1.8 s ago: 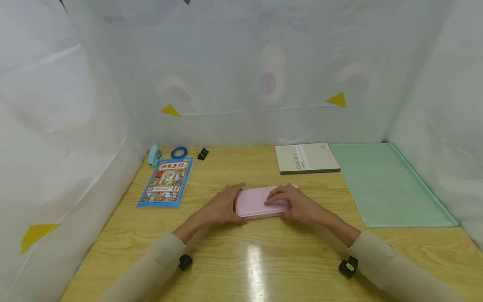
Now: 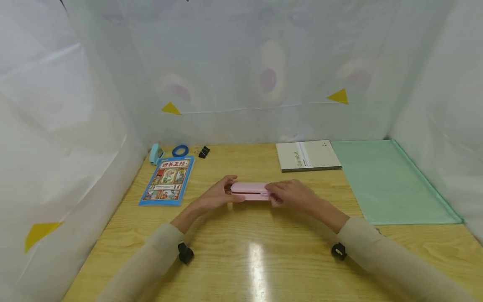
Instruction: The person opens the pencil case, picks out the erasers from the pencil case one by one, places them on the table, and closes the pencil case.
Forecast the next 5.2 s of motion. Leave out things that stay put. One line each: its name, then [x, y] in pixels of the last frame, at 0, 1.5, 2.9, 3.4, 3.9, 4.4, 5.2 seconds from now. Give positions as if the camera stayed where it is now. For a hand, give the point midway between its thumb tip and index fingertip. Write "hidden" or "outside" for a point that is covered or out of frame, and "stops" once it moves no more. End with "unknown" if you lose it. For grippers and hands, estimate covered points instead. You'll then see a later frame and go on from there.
dark blue-grey eraser: hidden [275, 193] [276, 192] [276, 191] [294, 176] [306, 175] [306, 177]
right hand: [273, 191] [296, 177] [284, 191] [279, 193] [299, 178] [311, 176] [296, 177]

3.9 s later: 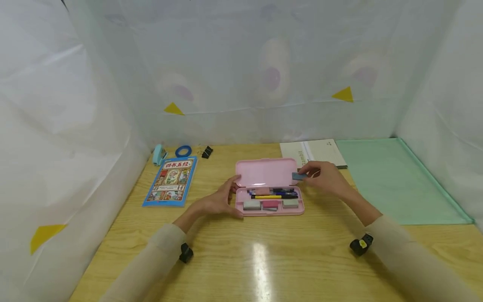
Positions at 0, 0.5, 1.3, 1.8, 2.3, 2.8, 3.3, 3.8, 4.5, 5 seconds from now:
dark blue-grey eraser: [299, 176] [311, 175] stops
dusty pink eraser: [262, 191] [262, 191] [262, 191] [262, 191] [262, 191] [262, 193] [265, 193] [296, 178] [330, 177] [330, 177]
right hand: [304, 178] [316, 175] [301, 177] [278, 188] [265, 192] [263, 194] [268, 194] [298, 179] [330, 176] [332, 173]

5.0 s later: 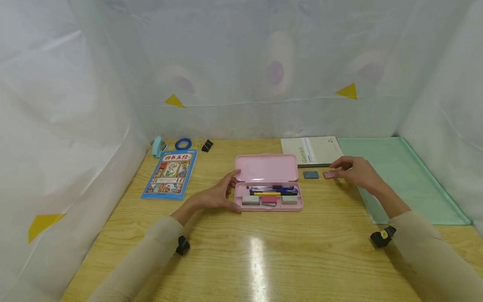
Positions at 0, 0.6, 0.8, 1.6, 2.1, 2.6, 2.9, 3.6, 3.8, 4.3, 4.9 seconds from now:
pale grey-green eraser: [289, 198] [289, 198] [289, 198] [289, 199] [308, 181] [314, 183] [313, 183] hidden hidden hidden hidden
right hand: [332, 171] [304, 189] [298, 195] [294, 201] [312, 181] [320, 181] [318, 181] [300, 195] [296, 202] stops

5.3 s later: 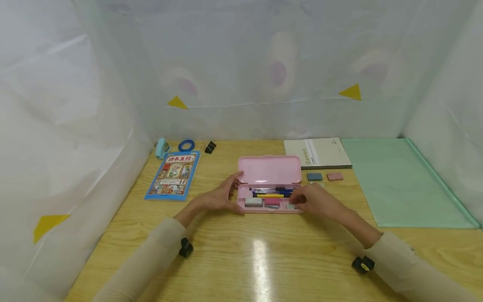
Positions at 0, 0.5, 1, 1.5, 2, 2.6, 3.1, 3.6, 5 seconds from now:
pale green patterned eraser: [292, 206] [293, 204] [321, 187] [337, 187] stops
bright pink eraser: [272, 201] [272, 201] [272, 201] [272, 201] [272, 201] [272, 201] [272, 201] [272, 201] [322, 192]
right hand: [294, 206] [297, 203] [321, 187] [339, 185] [330, 181] [294, 196] [275, 204] [275, 203] [326, 193]

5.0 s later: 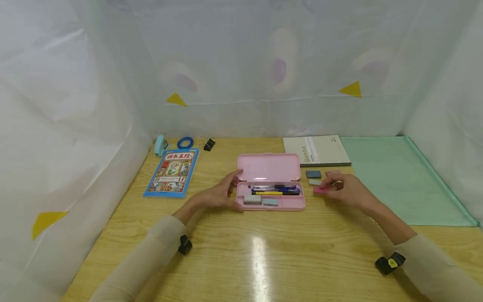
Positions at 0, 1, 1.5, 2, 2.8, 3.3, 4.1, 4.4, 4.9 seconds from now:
light blue eraser: [271, 202] [271, 202] [271, 202] [268, 202] [269, 203] [289, 196] [338, 192] stops
right hand: [325, 192] [304, 192] [278, 204] [275, 203] [275, 202] [295, 195] [346, 190] [345, 192] [338, 181]

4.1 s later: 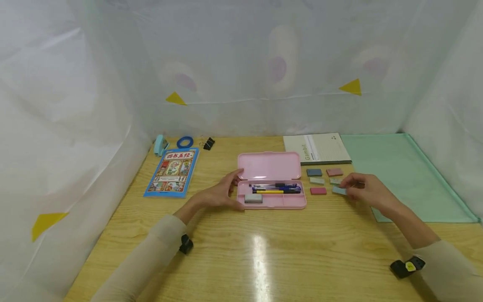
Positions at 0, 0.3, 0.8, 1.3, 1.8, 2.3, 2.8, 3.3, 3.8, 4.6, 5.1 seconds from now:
white eraser: [254, 197] [254, 197] [254, 197] [254, 197] [254, 197] [253, 197] [268, 192] [314, 190] [322, 199] stops
right hand: [346, 188] [346, 190] [338, 179] [295, 184] [262, 194] [259, 199] [274, 195] [320, 193] [329, 200] [317, 192] [275, 201]

